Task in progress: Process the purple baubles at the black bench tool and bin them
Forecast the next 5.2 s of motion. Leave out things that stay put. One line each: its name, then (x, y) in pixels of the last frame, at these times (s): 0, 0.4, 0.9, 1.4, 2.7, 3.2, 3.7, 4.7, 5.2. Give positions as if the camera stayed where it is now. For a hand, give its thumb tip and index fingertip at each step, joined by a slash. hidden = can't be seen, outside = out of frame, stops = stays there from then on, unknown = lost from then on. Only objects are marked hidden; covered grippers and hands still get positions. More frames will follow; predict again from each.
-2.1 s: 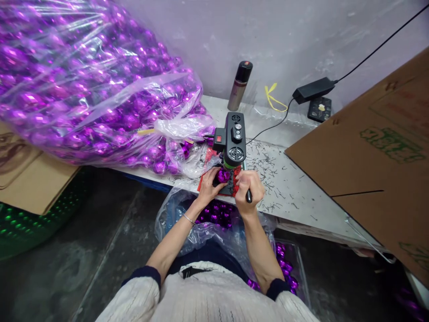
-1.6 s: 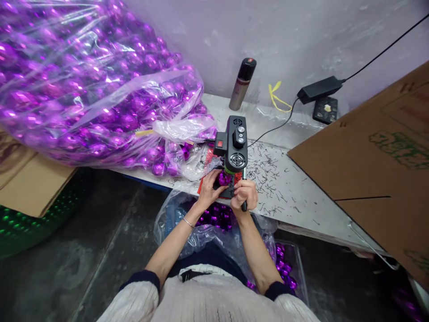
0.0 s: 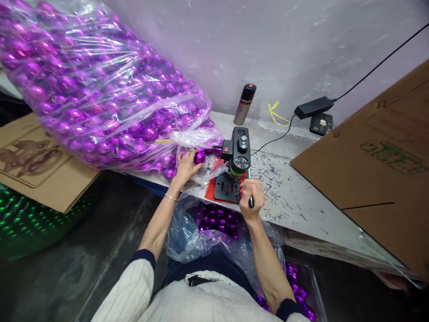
purple bauble: hidden (209, 171) (224, 183) (227, 183) (229, 183) hidden hidden hidden hidden
purple bauble: (200, 157) (200, 157) (200, 157) (200, 157) (200, 157) (200, 157) (205, 154) (230, 181) (230, 180)
left hand: (203, 163)/(198, 151) (206, 169)/(207, 163) (231, 190)/(226, 177) (232, 191)/(228, 175) (233, 190)/(227, 176) (232, 218)/(229, 196) (208, 155)/(204, 149) (234, 190)/(228, 176) (234, 191)/(227, 176)

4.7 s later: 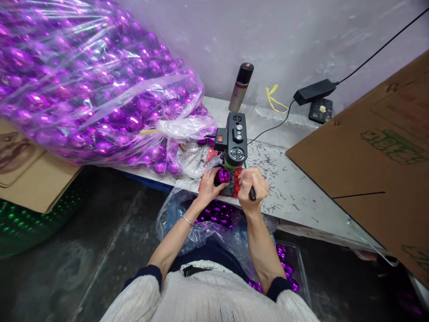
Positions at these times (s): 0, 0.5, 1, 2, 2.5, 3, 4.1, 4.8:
purple bauble: hidden hidden hidden hidden (197, 160) (223, 175) (234, 171) (226, 201)
black drill press lever: (252, 192) (244, 198) (243, 197) (247, 196) (249, 194) (256, 187) (250, 182) (250, 182)
left hand: (228, 183)/(222, 168) (228, 184)/(222, 169) (228, 183)/(222, 168) (208, 140)/(204, 137) (197, 155)/(198, 150) (221, 182)/(214, 167) (210, 185)/(212, 177) (229, 207)/(225, 185)
right hand: (247, 176)/(239, 184) (240, 185)/(234, 189) (239, 187)/(233, 190) (244, 179)/(236, 188) (245, 177)/(238, 187) (249, 167)/(242, 181) (226, 173)/(232, 161) (226, 205)/(229, 186)

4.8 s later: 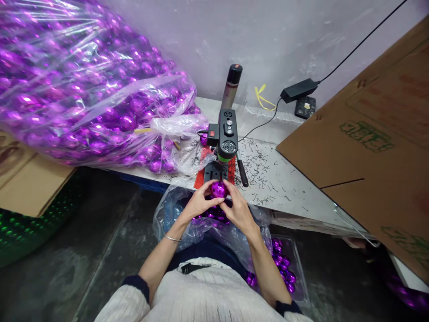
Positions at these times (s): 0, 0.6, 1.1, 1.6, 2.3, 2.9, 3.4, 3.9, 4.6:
purple bauble: (219, 190) (207, 169) (219, 169) (218, 169) (216, 169) (215, 173) (228, 222) hidden hidden
black drill press lever: (243, 174) (243, 174) (243, 174) (243, 179) (237, 191) (247, 179) (240, 187) (239, 187) (243, 172)
left hand: (224, 200)/(219, 180) (210, 171)/(203, 165) (220, 177)/(211, 166) (223, 178)/(214, 167) (223, 179)/(215, 167) (222, 183)/(215, 169) (205, 156)/(206, 154) unknown
right hand: (221, 199)/(223, 180) (226, 194)/(225, 186) (227, 207)/(224, 200) (230, 175)/(231, 169) (231, 181)/(229, 184) (239, 167)/(232, 175) (236, 172)/(230, 181) (234, 173)/(228, 180) (246, 175)/(247, 165)

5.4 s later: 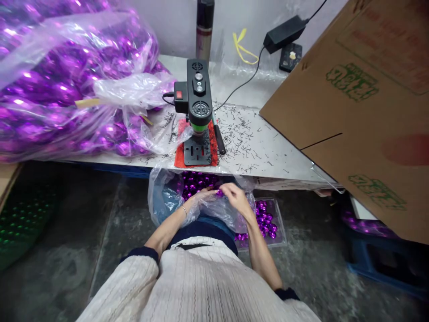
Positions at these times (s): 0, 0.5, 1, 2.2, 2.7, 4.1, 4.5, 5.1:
purple bauble: hidden (203, 191) (178, 173) (198, 144) (196, 144) hidden hidden hidden
black drill press lever: (219, 140) (219, 140) (219, 140) (221, 143) (209, 153) (211, 154) (211, 152) (216, 148)
left hand: (217, 194)/(217, 189) (204, 187)/(203, 188) (177, 176)/(184, 167) (205, 153)/(196, 140) (205, 155)/(196, 140) (170, 124)/(168, 121) unknown
right hand: (224, 189)/(219, 192) (181, 250)/(181, 255) (194, 183)/(189, 180) (224, 158)/(224, 144) (210, 152)/(208, 159) (213, 147)/(209, 158) (212, 147)/(209, 157) (215, 139)/(209, 149)

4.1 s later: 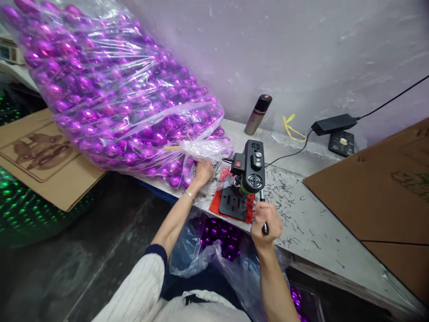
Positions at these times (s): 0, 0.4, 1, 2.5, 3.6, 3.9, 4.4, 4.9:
purple bauble: hidden hidden (221, 195) (236, 198) (235, 215) hidden hidden hidden

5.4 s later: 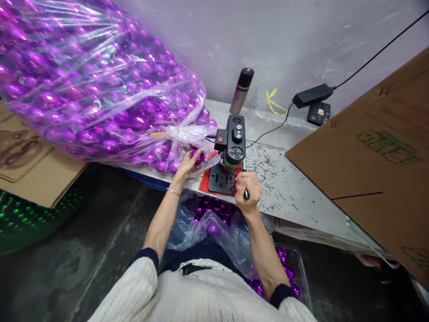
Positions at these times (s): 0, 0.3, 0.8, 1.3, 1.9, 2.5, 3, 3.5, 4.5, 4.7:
purple bauble: (198, 157) (204, 167) (221, 173) (225, 175) (225, 175) (225, 175) hidden hidden hidden hidden
left hand: (201, 149)/(199, 152) (201, 165)/(202, 157) (225, 182)/(219, 167) (228, 183)/(221, 166) (228, 184)/(222, 168) (228, 182)/(222, 167) (197, 159)/(199, 154) (202, 149)/(198, 149) (226, 184)/(223, 169) (224, 183)/(221, 169)

